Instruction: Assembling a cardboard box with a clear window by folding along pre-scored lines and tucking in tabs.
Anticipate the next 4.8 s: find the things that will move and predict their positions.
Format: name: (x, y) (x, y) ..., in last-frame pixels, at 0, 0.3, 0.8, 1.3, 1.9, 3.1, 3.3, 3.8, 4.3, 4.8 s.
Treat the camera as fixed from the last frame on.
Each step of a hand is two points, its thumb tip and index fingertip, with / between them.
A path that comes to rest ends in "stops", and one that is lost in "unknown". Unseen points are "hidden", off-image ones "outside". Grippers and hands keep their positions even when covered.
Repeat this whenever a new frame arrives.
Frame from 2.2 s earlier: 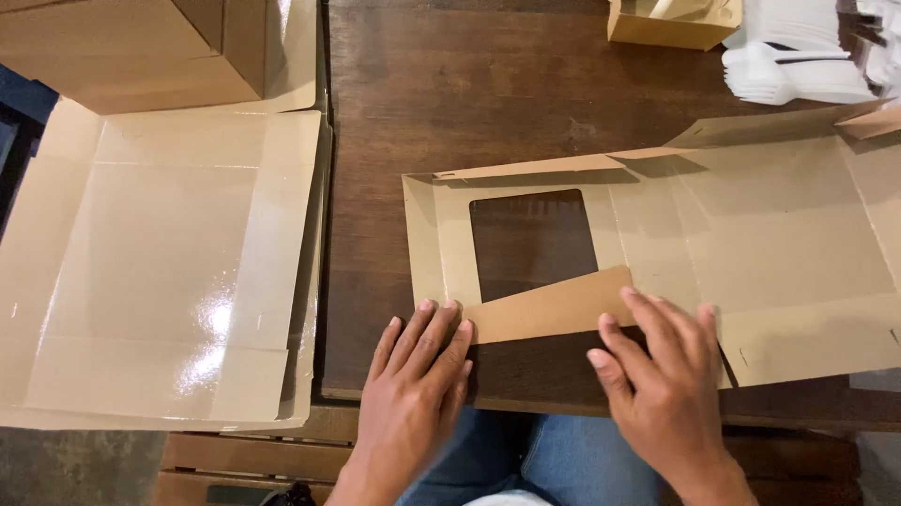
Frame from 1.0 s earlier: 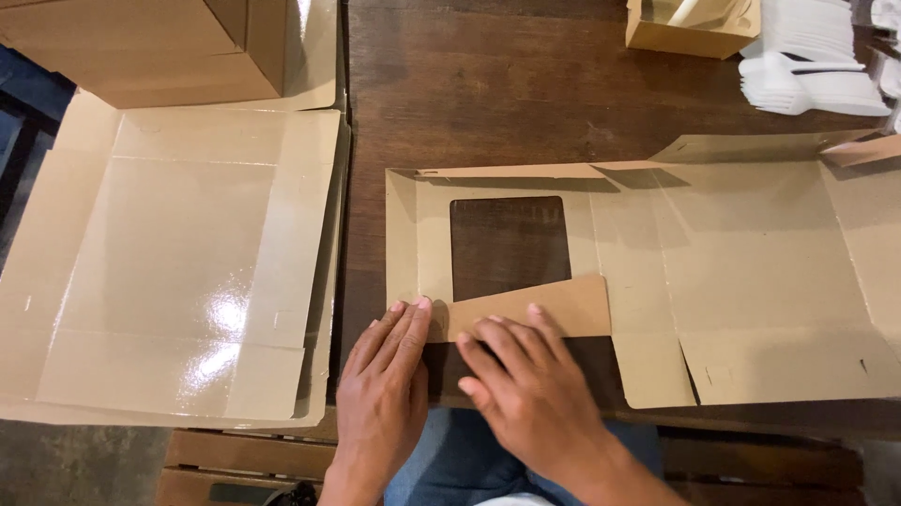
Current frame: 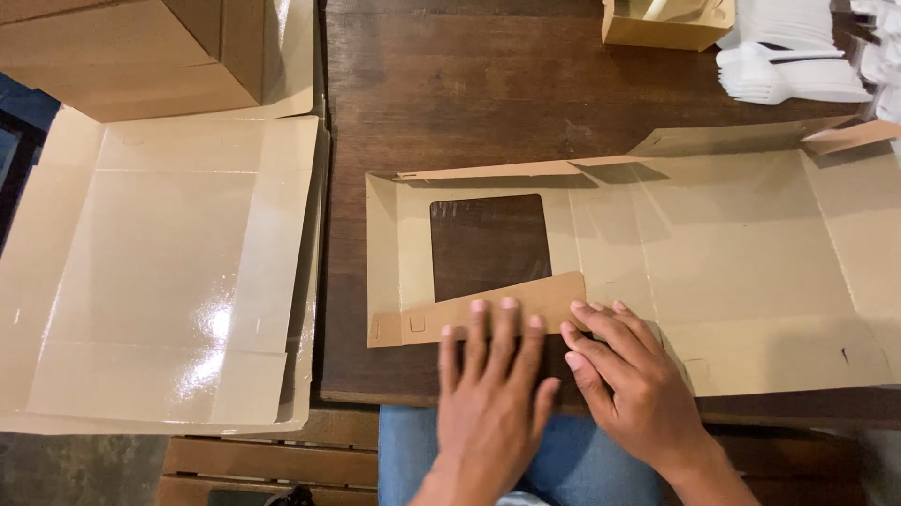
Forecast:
left hand: (556, 380)/(536, 317) (567, 381)/(550, 319) (425, 358)/(426, 325) (403, 344)/(414, 315) (379, 347)/(410, 313) (574, 374)/(560, 323) (540, 389)/(521, 327) (423, 341)/(421, 340) (395, 335)/(414, 318) (388, 338)/(413, 319)
right hand: (575, 354)/(564, 329) (582, 352)/(570, 328) (577, 353)/(571, 325) (480, 367)/(478, 340) (438, 377)/(438, 336) (584, 357)/(570, 325) (584, 357)/(571, 327) (574, 348)/(568, 326) (437, 370)/(442, 340) (428, 375)/(426, 338)

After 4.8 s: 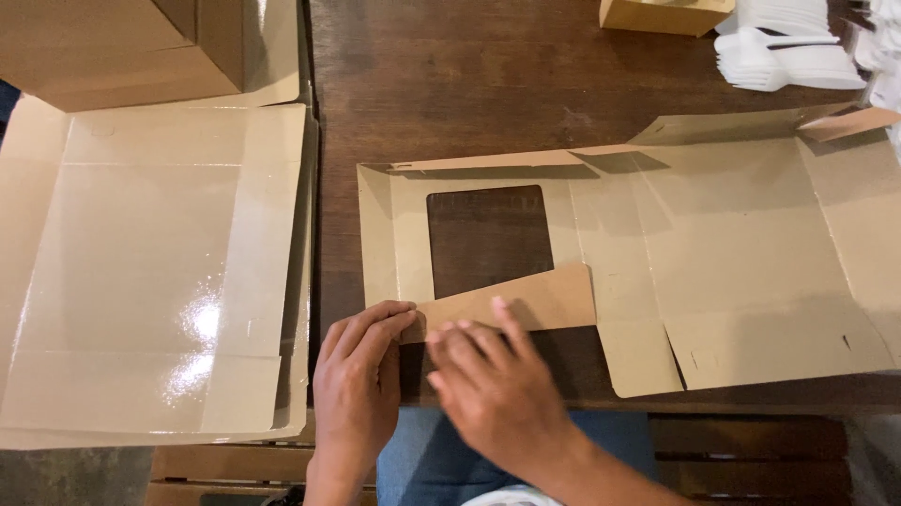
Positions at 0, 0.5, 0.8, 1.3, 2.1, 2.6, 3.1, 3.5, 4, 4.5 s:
brown cardboard box blank with clear window: (643, 247) (648, 247) (647, 247) (653, 246) (653, 248) (644, 247) (650, 251) (654, 250) (664, 250) (603, 241)
left hand: (387, 337)/(414, 316) (387, 338)/(414, 312) (491, 371)/(479, 322) (606, 361)/(598, 313) (438, 366)/(437, 334) (414, 356)/(415, 329) (409, 356)/(415, 329) (418, 354)/(408, 322) (409, 319)/(335, 272) (338, 296)/(351, 311)
right hand: (431, 374)/(428, 336) (582, 347)/(575, 325) (602, 345)/(593, 329) (613, 347)/(606, 320) (594, 347)/(598, 309) (491, 369)/(502, 330) (444, 375)/(446, 335) (586, 352)/(582, 317) (597, 351)/(594, 316) (539, 364)/(541, 325)

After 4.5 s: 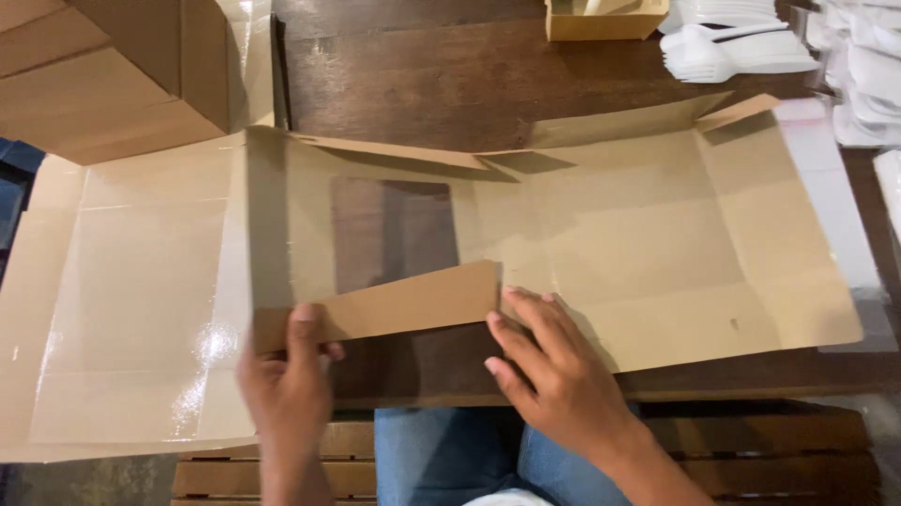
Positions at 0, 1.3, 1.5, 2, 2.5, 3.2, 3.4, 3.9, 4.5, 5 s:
brown cardboard box blank with clear window: (543, 239) (466, 246) stops
left hand: (304, 308)/(319, 321) (433, 308)/(414, 305) (428, 305)/(430, 288) (414, 310)/(429, 289) (421, 309)/(427, 288) (475, 308)/(432, 296) (478, 303)/(429, 299) (469, 307)/(427, 294) (415, 317)/(424, 297) (410, 309)/(423, 292)
right hand: (491, 359)/(492, 322) (485, 350)/(483, 308) (473, 354)/(471, 309) (422, 370)/(422, 323) (449, 358)/(450, 321) (496, 336)/(484, 313) (494, 336)/(484, 313) (496, 338)/(487, 311) (492, 340)/(488, 304) (462, 355)/(455, 308)

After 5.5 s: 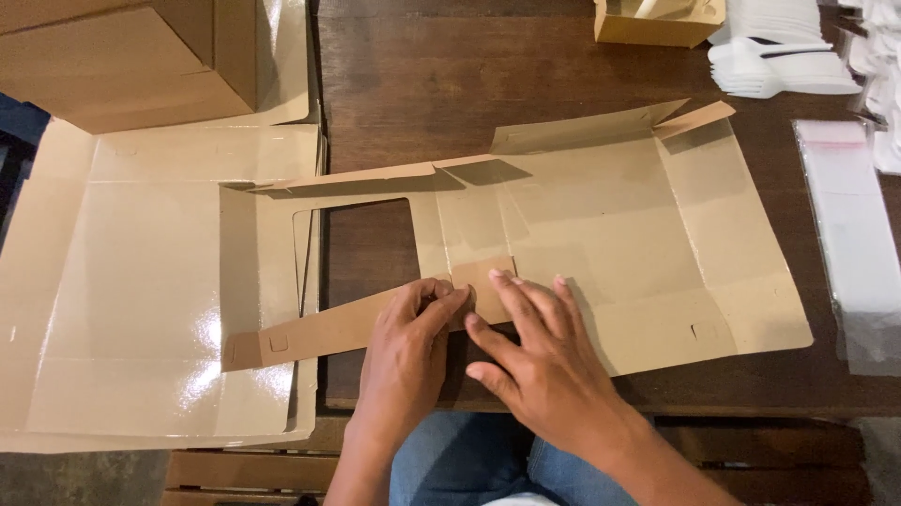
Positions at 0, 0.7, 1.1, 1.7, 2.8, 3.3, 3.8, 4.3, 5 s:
left hand: (443, 313)/(467, 294) (508, 309)/(465, 300) (532, 308)/(458, 301) (489, 317)/(464, 300) (448, 311)/(477, 300) (446, 320)/(477, 299) (512, 310)/(478, 307) (528, 309)/(469, 311) (461, 318)/(476, 282)
right hand: (471, 368)/(469, 323) (541, 346)/(527, 315) (553, 339)/(547, 321) (554, 339)/(547, 324) (453, 369)/(459, 332) (497, 353)/(487, 321) (548, 350)/(532, 319) (552, 342)/(540, 314) (531, 356)/(517, 314)

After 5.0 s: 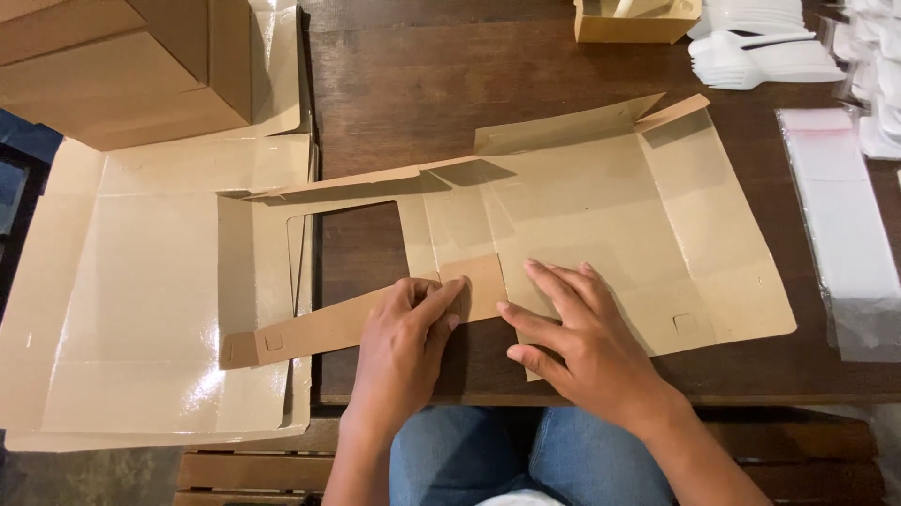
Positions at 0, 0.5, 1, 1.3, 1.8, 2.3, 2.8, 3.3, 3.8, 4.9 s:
left hand: (447, 315)/(460, 280) (435, 303)/(461, 284) (478, 314)/(457, 287) (511, 306)/(441, 302) (497, 312)/(441, 295) (445, 315)/(454, 284) (435, 306)/(449, 281) (475, 305)/(452, 291) (516, 307)/(441, 303) (442, 309)/(450, 299)
right hand: (516, 350)/(501, 310) (453, 359)/(453, 330) (503, 358)/(497, 317) (534, 356)/(519, 318) (541, 346)/(530, 319) (509, 365)/(501, 307) (442, 378)/(445, 326) (505, 354)/(501, 321) (543, 333)/(532, 305) (482, 366)/(474, 322)

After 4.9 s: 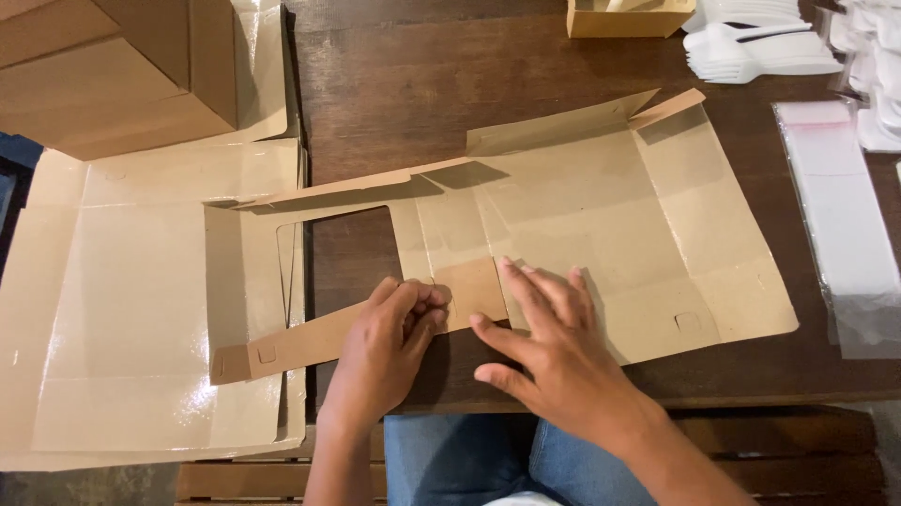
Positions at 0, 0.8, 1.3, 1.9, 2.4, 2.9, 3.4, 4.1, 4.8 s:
left hand: (438, 315)/(446, 305) (499, 306)/(433, 309) (453, 320)/(438, 315) (466, 313)/(441, 300) (507, 312)/(431, 309) (438, 316)/(460, 295) (505, 312)/(465, 309) (508, 313)/(526, 287) (500, 305)/(525, 285)
right hand: (480, 373)/(471, 328) (514, 363)/(506, 327) (532, 355)/(514, 321) (457, 376)/(451, 337) (567, 376)/(553, 321) (691, 346)/(672, 317) (652, 271)/(682, 195) (617, 286)/(618, 272) (629, 318)/(618, 288)

